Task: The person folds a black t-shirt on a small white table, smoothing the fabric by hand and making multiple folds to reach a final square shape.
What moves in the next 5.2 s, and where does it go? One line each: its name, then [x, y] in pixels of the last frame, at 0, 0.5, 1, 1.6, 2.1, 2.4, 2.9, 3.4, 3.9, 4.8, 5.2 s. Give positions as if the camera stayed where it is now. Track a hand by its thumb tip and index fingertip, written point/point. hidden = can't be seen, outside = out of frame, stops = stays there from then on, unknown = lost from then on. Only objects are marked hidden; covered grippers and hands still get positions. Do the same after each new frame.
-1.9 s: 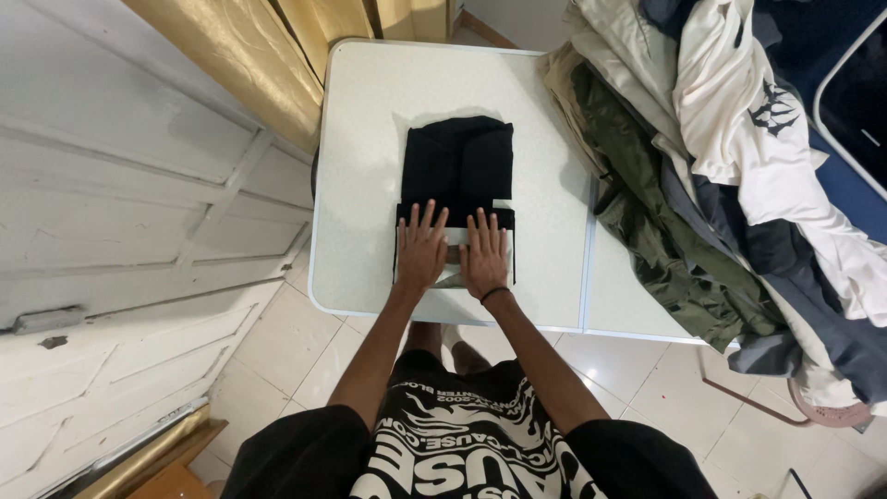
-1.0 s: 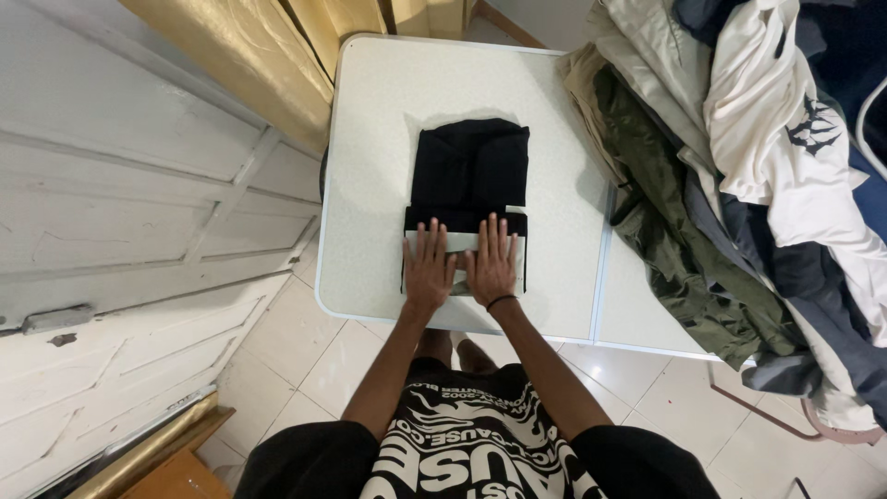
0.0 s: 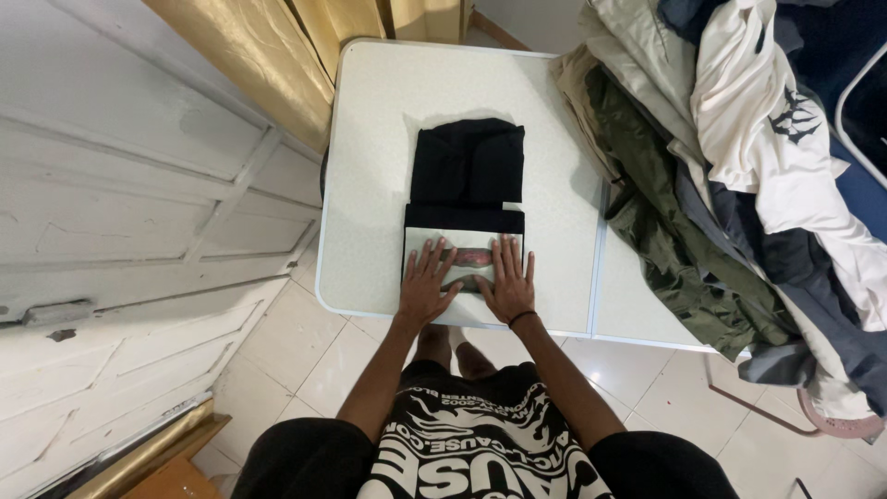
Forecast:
black t-shirt with printed graphic: [466, 207] [467, 203] [464, 198] [472, 179] [475, 182] [471, 179] stops
left hand: [462, 281]/[454, 244] [412, 284]/[416, 269] [408, 238]/[404, 227] [417, 144]/[418, 152] [421, 153]/[413, 152] [469, 170]/[462, 138] [473, 166]/[466, 136] [458, 171]/[435, 135] [466, 193]/[458, 161] [431, 225]/[434, 194] [411, 218]/[420, 202]
right hand: [475, 276]/[496, 238] [511, 290]/[510, 271] [519, 246]/[524, 232] [517, 151]/[534, 133] [520, 157]/[536, 137] [481, 169]/[490, 138] [479, 164]/[492, 133] [484, 165]/[525, 130] [484, 179]/[505, 148] [500, 230]/[514, 193] [515, 229]/[518, 215]

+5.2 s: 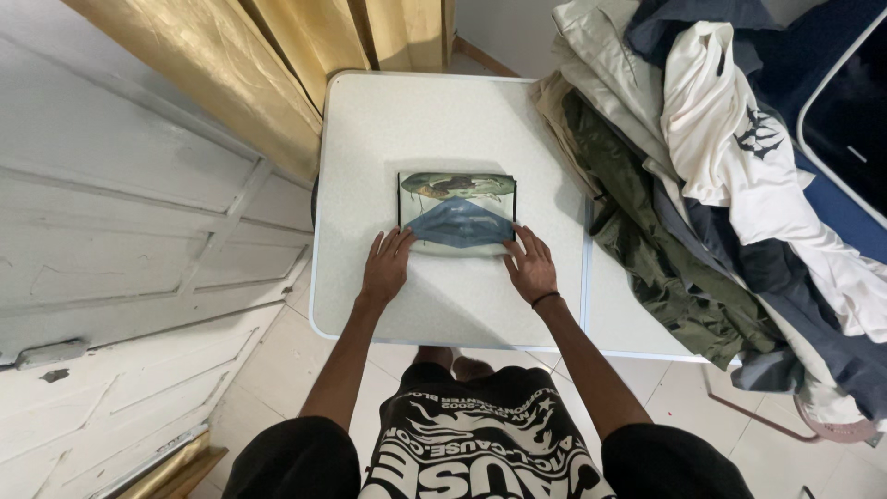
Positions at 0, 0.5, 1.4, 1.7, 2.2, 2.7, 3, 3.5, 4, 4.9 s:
black t-shirt with printed graphic: [456, 213] [461, 252] [463, 231] [462, 230] [462, 230] [464, 240] stops
left hand: [404, 253]/[412, 237] [404, 217]/[398, 207] [422, 248]/[410, 248] [413, 243]/[409, 244] [420, 236]/[405, 236] [414, 198]/[407, 210] [408, 200]/[405, 209] [422, 198]/[410, 189] [449, 239]/[436, 209] [451, 271]/[425, 235]
right hand: [506, 258]/[508, 244] [521, 217]/[525, 218] [511, 246]/[521, 246] [515, 240]/[518, 241] [514, 236]/[526, 226] [513, 201]/[522, 208] [516, 198]/[524, 205] [500, 196]/[511, 179] [483, 223]/[495, 192] [480, 259]/[503, 227]

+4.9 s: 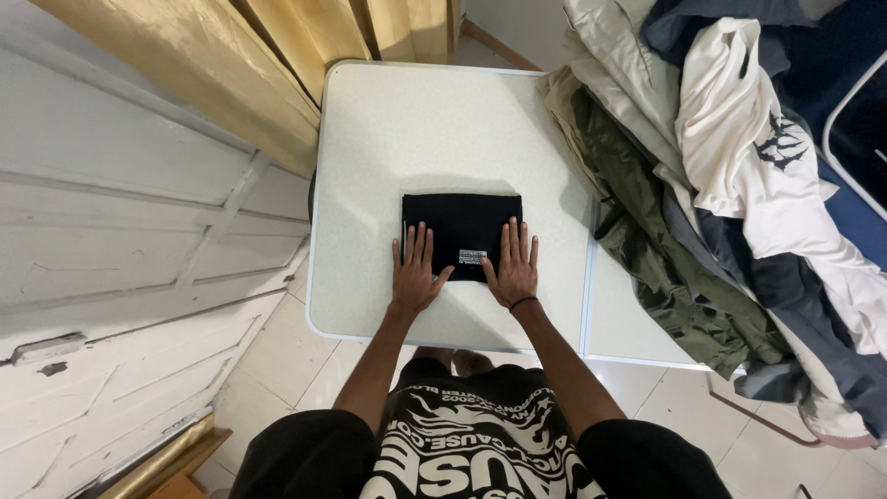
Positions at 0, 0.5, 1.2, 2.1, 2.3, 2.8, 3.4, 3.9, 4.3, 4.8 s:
left hand: [452, 267]/[427, 230] [439, 294]/[424, 261] [429, 287]/[425, 281] [438, 236]/[426, 233] [442, 223]/[432, 195] [422, 236]/[410, 221] [423, 227]/[404, 208] [436, 240]/[419, 216] [422, 213]/[418, 202] [421, 209]/[416, 205]
right hand: [482, 257]/[507, 225] [485, 278]/[509, 247] [495, 287]/[505, 263] [499, 261]/[507, 256] [441, 301]/[451, 289] [516, 233]/[528, 220] [508, 233]/[521, 230] [519, 224]/[528, 223] [512, 219]/[518, 215] [518, 212]/[524, 212]

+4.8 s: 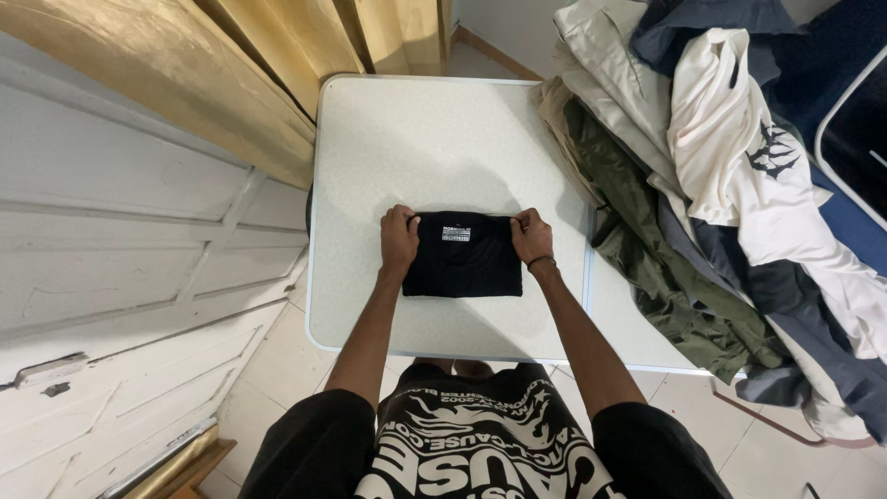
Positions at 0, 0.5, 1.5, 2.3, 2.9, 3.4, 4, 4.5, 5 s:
left hand: [416, 220]/[411, 216] [443, 246]/[420, 221] [454, 251]/[443, 228] [446, 250]/[424, 223] [445, 260]/[420, 233] [434, 272]/[412, 246] [416, 232]/[410, 212] [418, 217]/[418, 210] [419, 220]/[420, 213]
right hand: [513, 221]/[519, 221] [511, 221]/[518, 217] [464, 252]/[477, 230] [467, 254]/[486, 227] [469, 262]/[497, 232] [470, 275]/[493, 243] [496, 236]/[504, 218] [497, 221]/[501, 214] [497, 224]/[501, 216]

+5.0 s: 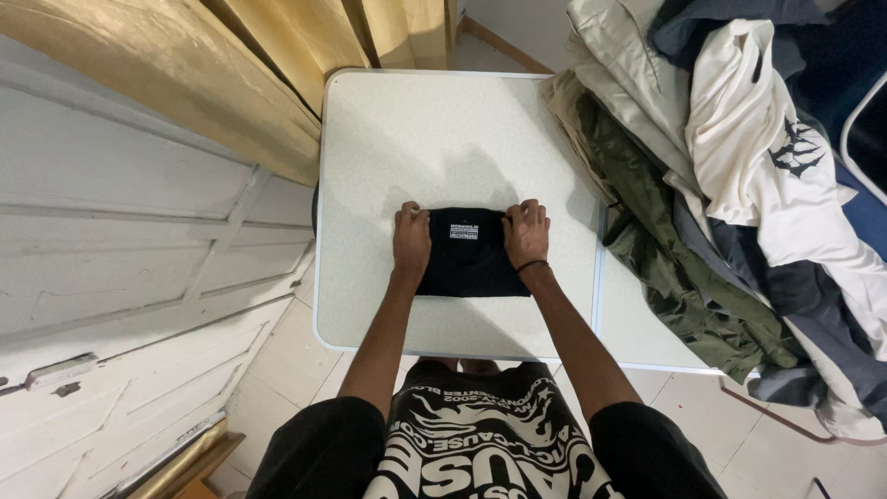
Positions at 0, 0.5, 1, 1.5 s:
left hand: [425, 218]/[426, 212] [446, 243]/[428, 215] [462, 248]/[451, 220] [447, 259]/[432, 231]
right hand: [505, 221]/[509, 214] [486, 253]/[505, 227] [472, 251]/[480, 222] [489, 258]/[495, 228]

